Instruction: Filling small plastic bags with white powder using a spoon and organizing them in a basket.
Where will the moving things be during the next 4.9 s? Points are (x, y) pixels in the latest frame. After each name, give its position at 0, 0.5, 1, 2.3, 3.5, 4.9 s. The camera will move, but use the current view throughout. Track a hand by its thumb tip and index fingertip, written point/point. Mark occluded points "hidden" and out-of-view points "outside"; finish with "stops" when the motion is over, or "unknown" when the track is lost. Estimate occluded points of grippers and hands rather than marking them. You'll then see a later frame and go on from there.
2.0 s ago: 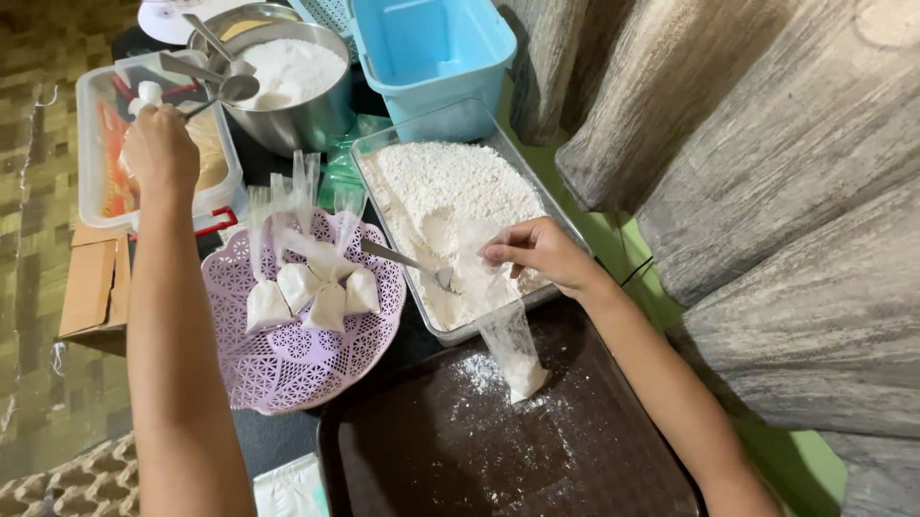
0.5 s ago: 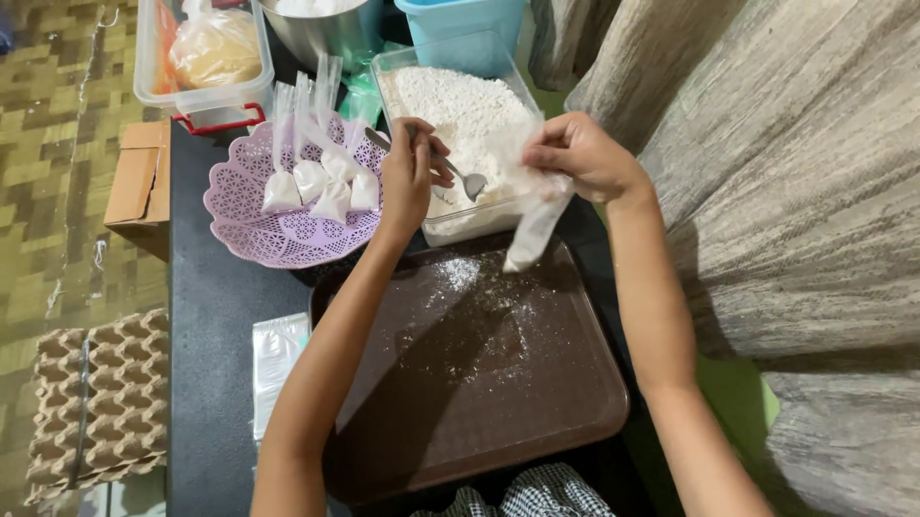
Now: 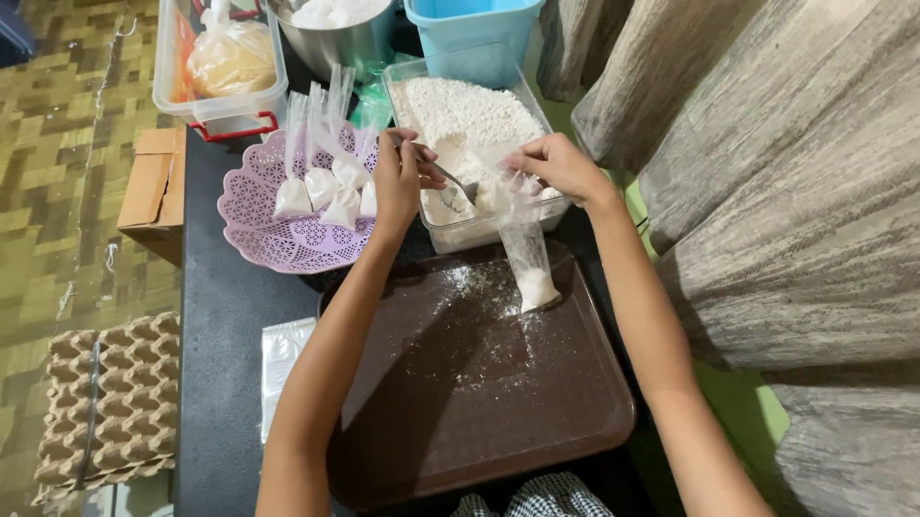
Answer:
metal measuring spoon: (443, 172) (437, 165) (426, 164) (414, 124) (461, 110) (437, 155)
left hand: (405, 143)/(415, 137) (400, 143)/(410, 138) (370, 145)/(377, 135) (359, 89)/(370, 83) (432, 69)/(444, 77) (397, 127)/(402, 116)
right hand: (504, 159)/(505, 166) (503, 146)/(510, 137) (500, 143)/(503, 148) (492, 157)/(490, 153) (500, 147)/(495, 144) (506, 139)/(508, 134)

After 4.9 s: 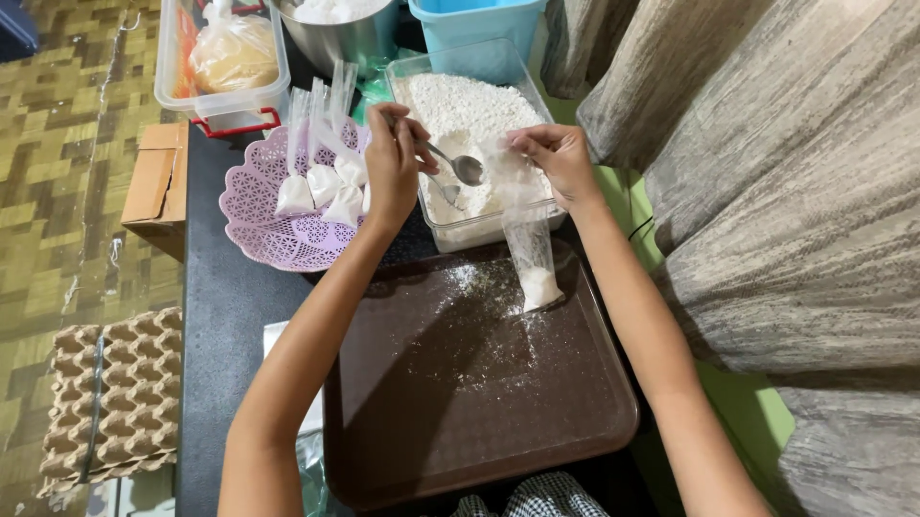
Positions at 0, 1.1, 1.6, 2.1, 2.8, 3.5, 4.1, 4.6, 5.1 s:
metal measuring spoon: (440, 154) (431, 159) (400, 126) (404, 141) (416, 141) (442, 129) (448, 130) (455, 122) (450, 120)
left hand: (399, 125)/(404, 115) (379, 135)/(387, 125) (328, 110)/(332, 98) (332, 122)/(337, 108) (348, 109)/(356, 97) (400, 75)/(409, 74) (408, 79)/(421, 75) (413, 74)/(421, 78) (403, 97)/(413, 99)
right hand: (509, 138)/(512, 132) (506, 135)/(502, 139) (495, 149)/(496, 147) (495, 157)/(496, 149) (496, 154)/(498, 151) (494, 156)/(496, 158) (492, 151)/(494, 154) (495, 144)/(500, 149) (499, 141)/(503, 145)

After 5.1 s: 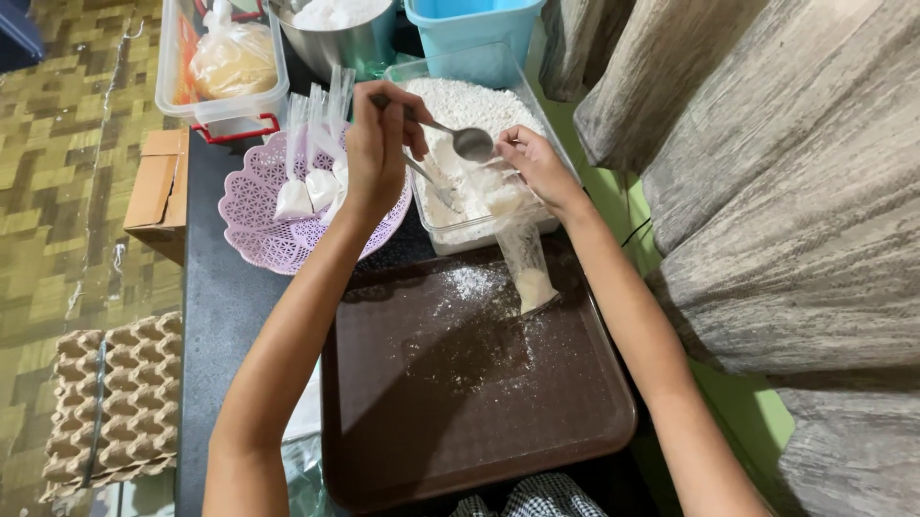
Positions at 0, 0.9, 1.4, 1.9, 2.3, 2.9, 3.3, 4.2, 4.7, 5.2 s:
clear plastic bag with white powder: (523, 254) (521, 253) (521, 252) (514, 246) (511, 226) (471, 272) (458, 289) (439, 291) (453, 274) (426, 254)
metal measuring spoon: (438, 126) (433, 199) (433, 202) hidden hidden hidden hidden hidden hidden hidden
small knotted bag of white powder: (341, 210) (341, 210) (341, 210) (341, 210) (341, 210) (341, 210) (341, 210) (341, 210) (350, 211) (352, 269)
left hand: (394, 103)/(404, 106) (428, 178)/(432, 168) (427, 150)/(423, 120) (488, 154)/(483, 151) (504, 148)/(503, 148) (480, 201)/(484, 199) (464, 231)/(467, 237) (306, 179)/(303, 187) (361, 217)/(334, 207) (370, 291)/(362, 254)
right hand: (493, 145)/(498, 149) (488, 155)/(495, 139) (497, 152)/(504, 131) (509, 153)/(518, 124) (530, 151)/(544, 121) (505, 265)/(493, 196) (455, 326)/(433, 293) (423, 268)/(429, 296) (441, 247)/(442, 274) (415, 207)/(405, 226)

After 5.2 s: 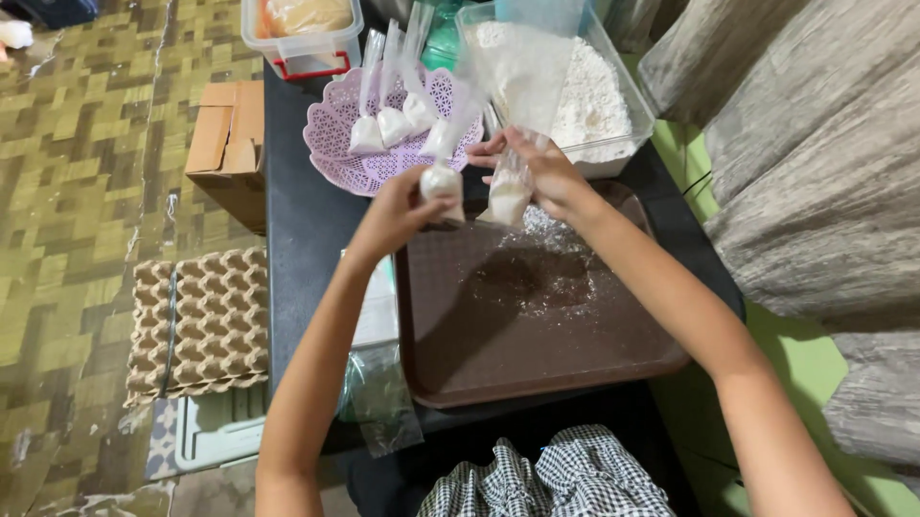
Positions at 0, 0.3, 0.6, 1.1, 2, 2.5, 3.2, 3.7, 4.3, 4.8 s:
clear plastic bag with white powder: (512, 175) (509, 177) (539, 171) (562, 204) (537, 262) (542, 264) (526, 263) (548, 260) (560, 250) (551, 254)
small knotted bag of white powder: (441, 187) (463, 200) (411, 133) (407, 130) (411, 143) stops
left hand: (456, 209)/(448, 176) (476, 218)/(470, 186) (424, 152)/(411, 146) (416, 135)/(396, 113) (535, 191)/(554, 195) (502, 237)/(476, 236) (520, 252)/(518, 215) (473, 253)/(454, 255) (464, 237)/(449, 216) (462, 234)/(456, 229)
right hand: (508, 127)/(493, 148) (496, 145)/(479, 156) (524, 143)/(517, 177) (533, 188)/(551, 215) (501, 217)/(518, 238) (510, 257)/(512, 267) (521, 247)/(523, 261) (554, 260)/(564, 279) (581, 254)/(598, 278) (577, 261)/(593, 283)

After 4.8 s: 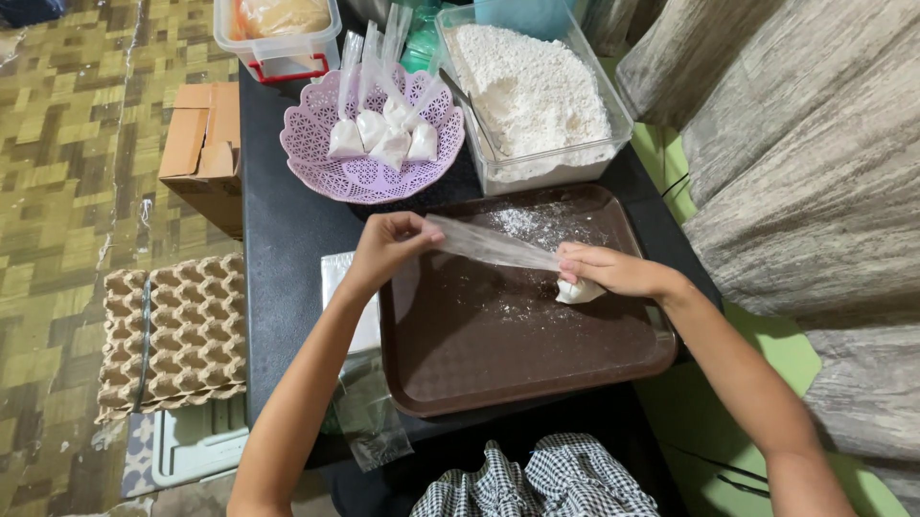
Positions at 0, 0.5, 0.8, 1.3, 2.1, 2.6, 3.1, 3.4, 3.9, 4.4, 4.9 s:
clear plastic bag with white powder: (535, 258) (533, 251) (547, 232) (528, 217) (507, 237) (493, 244) (485, 243) (514, 293) (507, 274) (513, 225) (502, 253)
left hand: (446, 240)/(439, 235) (497, 201)/(494, 203) (563, 173)/(543, 148) (539, 165)/(526, 158) (518, 181)/(512, 179) (497, 199)/(486, 191) (458, 154)/(453, 145) (538, 246)/(562, 224) (485, 258)/(471, 258) (481, 239)/(470, 234) (517, 293)/(514, 288)
right hand: (561, 264)/(578, 287) (532, 279)/(525, 273) (524, 214)/(544, 205) (531, 218)/(546, 214) (517, 236)/(519, 237) (522, 224)/(520, 209) (465, 255)/(480, 271) (481, 258)/(487, 271) (499, 268)/(503, 279) (513, 222)/(506, 244) (503, 237)/(494, 259)

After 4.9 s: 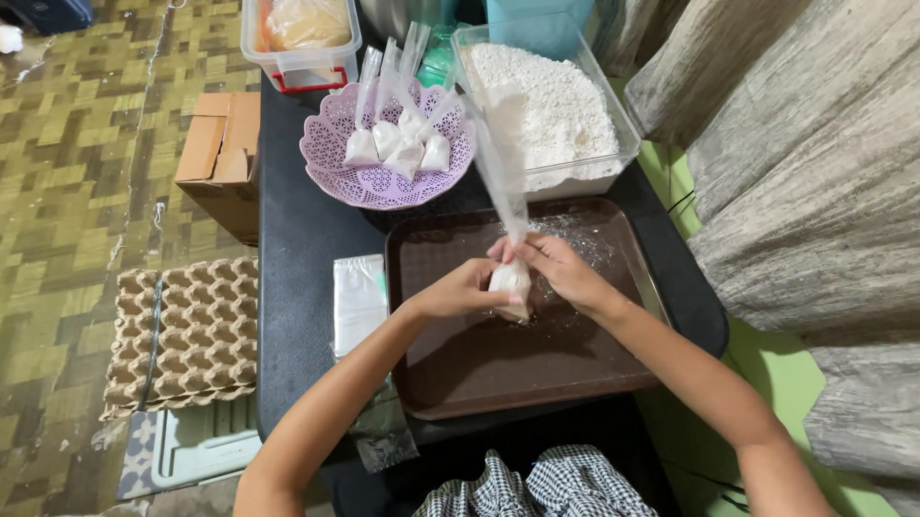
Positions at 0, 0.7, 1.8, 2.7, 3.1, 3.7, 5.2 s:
clear plastic bag with white powder: (512, 258) (464, 218) (504, 301) (510, 283) (527, 278) (529, 301) (530, 305)
left hand: (525, 298)/(522, 294) (548, 288)/(557, 256) (508, 281)/(506, 244) (462, 283)/(450, 292) (430, 266)/(424, 269) (508, 283)/(517, 278) (486, 300)/(497, 291)
right hand: (513, 243)/(503, 264) (513, 272)/(504, 274) (516, 284)/(508, 285) (521, 286)/(523, 293) (544, 286)/(548, 298) (534, 293)/(538, 304) (538, 305)/(540, 320)

